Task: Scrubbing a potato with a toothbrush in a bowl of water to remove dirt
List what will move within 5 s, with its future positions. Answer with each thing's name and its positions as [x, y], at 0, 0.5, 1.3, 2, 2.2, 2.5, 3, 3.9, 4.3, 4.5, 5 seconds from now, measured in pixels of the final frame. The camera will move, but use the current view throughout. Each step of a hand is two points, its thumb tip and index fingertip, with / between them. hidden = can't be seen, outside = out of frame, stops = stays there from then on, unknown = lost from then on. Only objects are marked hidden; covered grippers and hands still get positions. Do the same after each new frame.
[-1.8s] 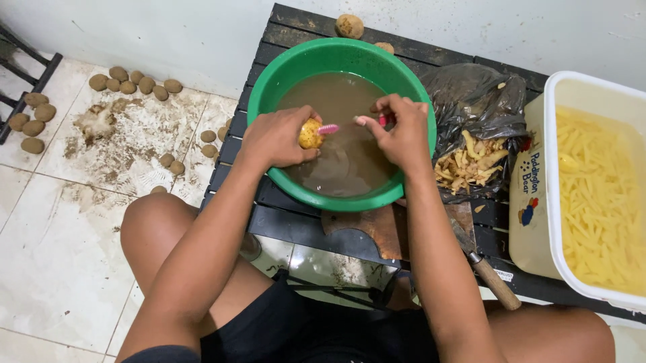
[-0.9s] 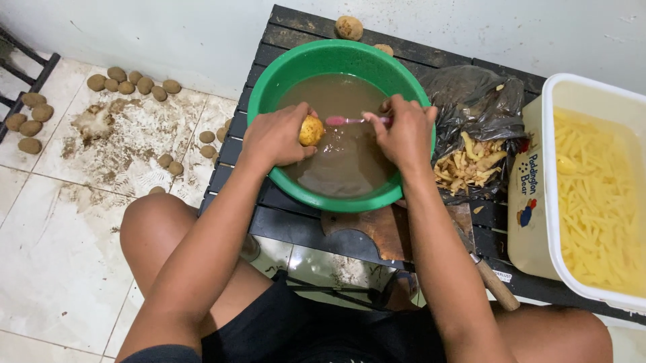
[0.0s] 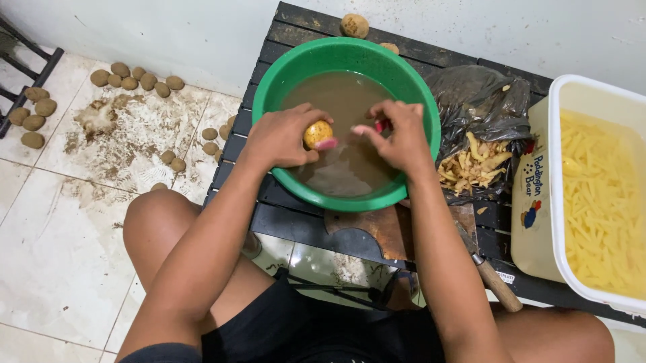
pink toothbrush: [353, 134] [358, 125] [351, 133] [353, 133] [352, 133] [361, 119] [358, 121] [359, 115] [361, 117] [357, 124] [360, 116]

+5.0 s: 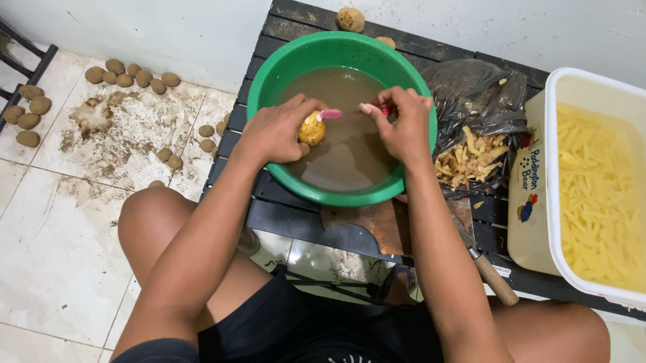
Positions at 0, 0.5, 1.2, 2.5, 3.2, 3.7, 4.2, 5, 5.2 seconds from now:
pink toothbrush: [356, 112] [355, 116] [347, 129] [358, 102] [356, 110] [349, 122] [348, 119] [358, 110] [357, 111]
left hand: [305, 151]/[325, 114] [308, 154]/[324, 117] [312, 156]/[318, 119] [314, 155]/[312, 124] [316, 156]/[310, 120] [310, 154]/[317, 120] [308, 155]/[315, 120] [310, 147]/[316, 114] [312, 142]/[320, 117]
right hand: [360, 116]/[373, 108] [355, 120]/[369, 108] [349, 128]/[361, 120] [361, 104]/[377, 98] [361, 109]/[377, 97] [353, 117]/[366, 104] [354, 112]/[370, 97] [364, 107]/[383, 98] [364, 110]/[382, 101]

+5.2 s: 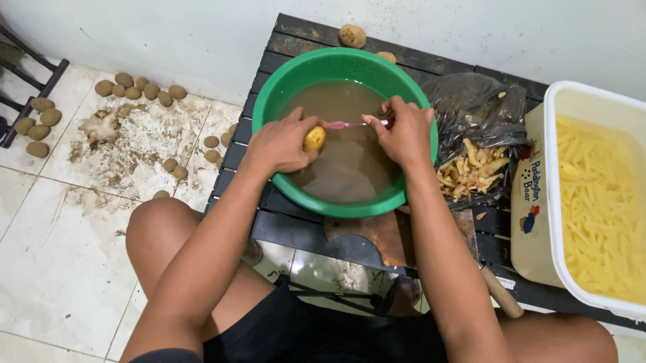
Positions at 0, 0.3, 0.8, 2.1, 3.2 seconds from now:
pink toothbrush: [359, 124] [359, 125] [357, 132] [355, 134] [346, 139]
left hand: [315, 155]/[323, 130] [317, 148]/[323, 133] [318, 141]/[323, 133] [310, 159]/[310, 131] [322, 163]/[325, 127]
right hand: [366, 123]/[383, 114] [366, 124]/[384, 116] [364, 128]/[380, 122] [363, 129]/[377, 123] [352, 130]/[367, 121]

